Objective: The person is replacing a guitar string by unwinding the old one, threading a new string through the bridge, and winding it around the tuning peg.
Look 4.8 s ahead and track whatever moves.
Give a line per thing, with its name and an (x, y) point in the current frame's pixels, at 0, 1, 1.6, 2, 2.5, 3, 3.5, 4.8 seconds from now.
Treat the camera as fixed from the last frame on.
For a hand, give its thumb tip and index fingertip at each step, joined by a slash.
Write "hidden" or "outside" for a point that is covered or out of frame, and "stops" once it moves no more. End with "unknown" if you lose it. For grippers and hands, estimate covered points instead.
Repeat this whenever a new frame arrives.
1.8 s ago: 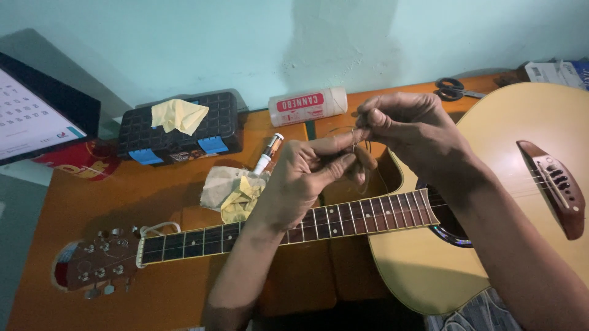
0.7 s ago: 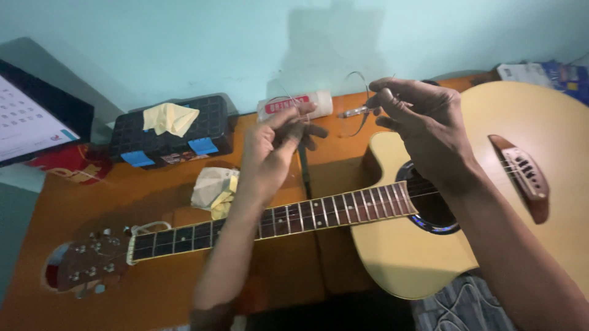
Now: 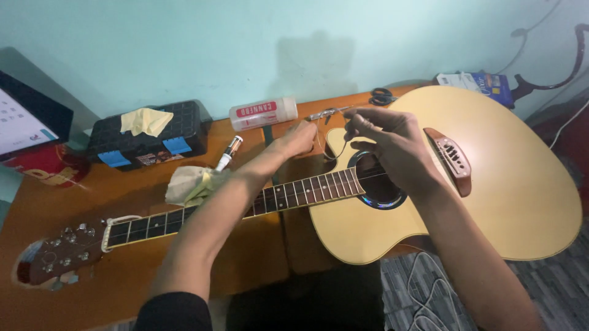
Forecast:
guitar string with brass ball end: (333, 133) (281, 140) (285, 135) (283, 135) (278, 131) (278, 126) (281, 126) (282, 138)
left hand: (313, 145)/(309, 145) (270, 135)/(270, 123) (279, 142)/(281, 122) (282, 134)/(282, 124) (259, 116)/(250, 116) (258, 117)/(264, 117) (268, 124)/(273, 117) (265, 134)/(273, 130)
right hand: (352, 118)/(350, 111) (289, 126)/(287, 119) (304, 121)/(287, 122) (307, 131)/(272, 106) (294, 129)/(302, 92) (292, 128)/(285, 122) (300, 125)/(290, 124) (318, 109)/(311, 112)

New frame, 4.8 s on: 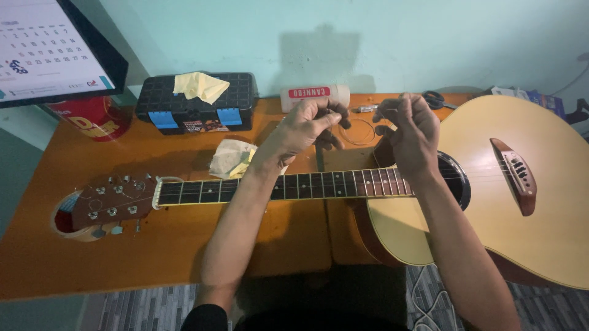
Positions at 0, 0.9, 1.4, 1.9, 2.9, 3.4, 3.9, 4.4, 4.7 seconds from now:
guitar string with brass ball end: (357, 124) (358, 117) (357, 123) (358, 122) (361, 102) (357, 112) (366, 113) (365, 127) (363, 128)
left hand: (341, 117)/(349, 114) (346, 113)/(355, 108) (347, 108)/(357, 105) (339, 108)/(347, 107) (335, 104)/(343, 105) (344, 103)/(352, 92) (342, 112)/(349, 81) (352, 148)/(360, 144) (349, 141)/(356, 133)
right hand: (404, 99)/(393, 101) (381, 112)/(375, 109) (369, 127)/(362, 126) (370, 116)/(376, 95) (377, 119)/(384, 91) (374, 123)/(363, 116) (395, 108)/(382, 102) (380, 112)/(365, 112) (377, 116)/(358, 114)

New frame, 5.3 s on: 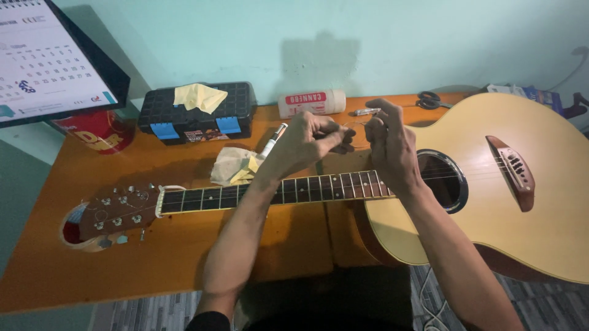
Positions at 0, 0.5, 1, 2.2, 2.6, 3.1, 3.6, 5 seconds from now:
guitar string with brass ball end: (361, 129) (360, 124) (349, 107) (346, 96) (340, 111) (349, 103) (353, 102) (358, 111)
left hand: (346, 138)/(352, 144) (331, 121)/(343, 114) (323, 111)/(328, 104) (345, 120)/(329, 108) (333, 120)/(325, 68) (328, 102)/(337, 104) (335, 103)/(341, 98) (336, 104)/(342, 103)
right hand: (377, 118)/(372, 104) (404, 106)/(395, 102) (383, 111)/(375, 88) (361, 124)/(367, 95) (364, 120)/(350, 107) (364, 117)/(367, 100) (378, 117)/(376, 113) (381, 112)/(381, 102)

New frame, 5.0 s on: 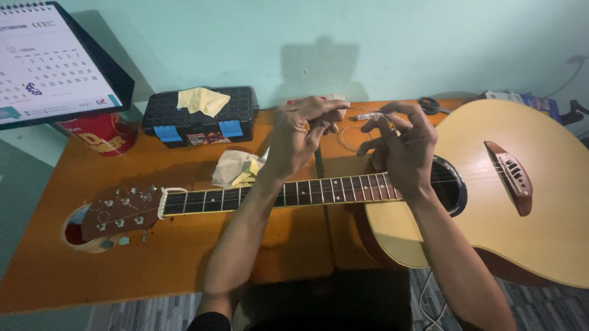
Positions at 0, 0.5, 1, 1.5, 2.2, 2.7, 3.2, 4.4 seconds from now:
guitar string with brass ball end: (359, 115) (357, 104) (369, 80) (342, 43) (334, 15) (310, 121) (400, 208) (306, 128)
left hand: (337, 108)/(344, 107) (345, 116)/(345, 97) (331, 105)/(332, 78) (277, 127)/(301, 119) (269, 92)/(269, 58) (301, 123)/(308, 87) (394, 229)/(425, 250) (173, 171)/(190, 167)
right hand: (381, 116)/(381, 107) (382, 120)/(370, 101) (382, 122)/(415, 73) (385, 86)/(381, 62) (349, 129)/(372, 71) (372, 178)/(341, 172) (425, 102)/(348, 80) (431, 101)/(437, 99)

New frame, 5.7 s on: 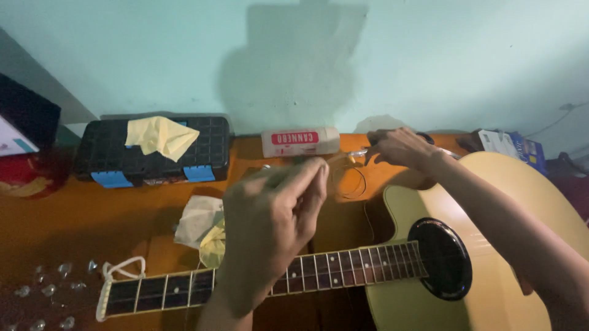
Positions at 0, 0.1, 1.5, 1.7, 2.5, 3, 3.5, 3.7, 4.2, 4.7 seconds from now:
guitar string with brass ball end: (336, 158) (334, 158) (552, 271) (537, 260) (517, 251) (422, 230) (420, 229) (422, 234) (425, 239) (425, 238)
black bridge pin: hidden hidden (562, 255) (571, 272) (565, 274) (546, 259) (535, 255) (537, 255) hidden hidden
left hand: (323, 169)/(321, 161) (325, 172)/(323, 167) (547, 271)/(536, 269) (537, 254)/(531, 256) (511, 248)/(503, 254) (506, 249)/(500, 255) (511, 245)/(504, 251) (511, 247)/(507, 251) (522, 249)/(520, 254) (526, 247)/(510, 253)
right hand: (375, 160)/(364, 157) (371, 162)/(365, 160) (570, 261)/(580, 255) (579, 273)/(584, 266) (571, 274)/(575, 266) (551, 258)/(559, 251) (541, 256)/(546, 252) (542, 254)/(546, 252) (530, 260)/(521, 261) (527, 258)/(520, 258)

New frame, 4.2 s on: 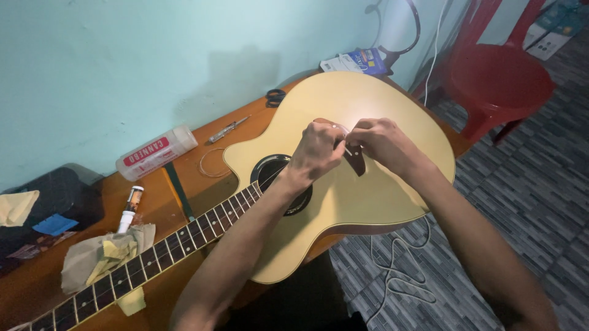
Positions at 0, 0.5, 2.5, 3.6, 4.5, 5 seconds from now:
guitar string with brass ball end: (271, 174) (269, 173) outside outside outside outside
left hand: (345, 140)/(347, 145) (343, 137)/(338, 148) outside outside outside outside
right hand: (360, 145)/(350, 150) (360, 145)/(353, 148) (305, 158)/(303, 159) outside outside outside

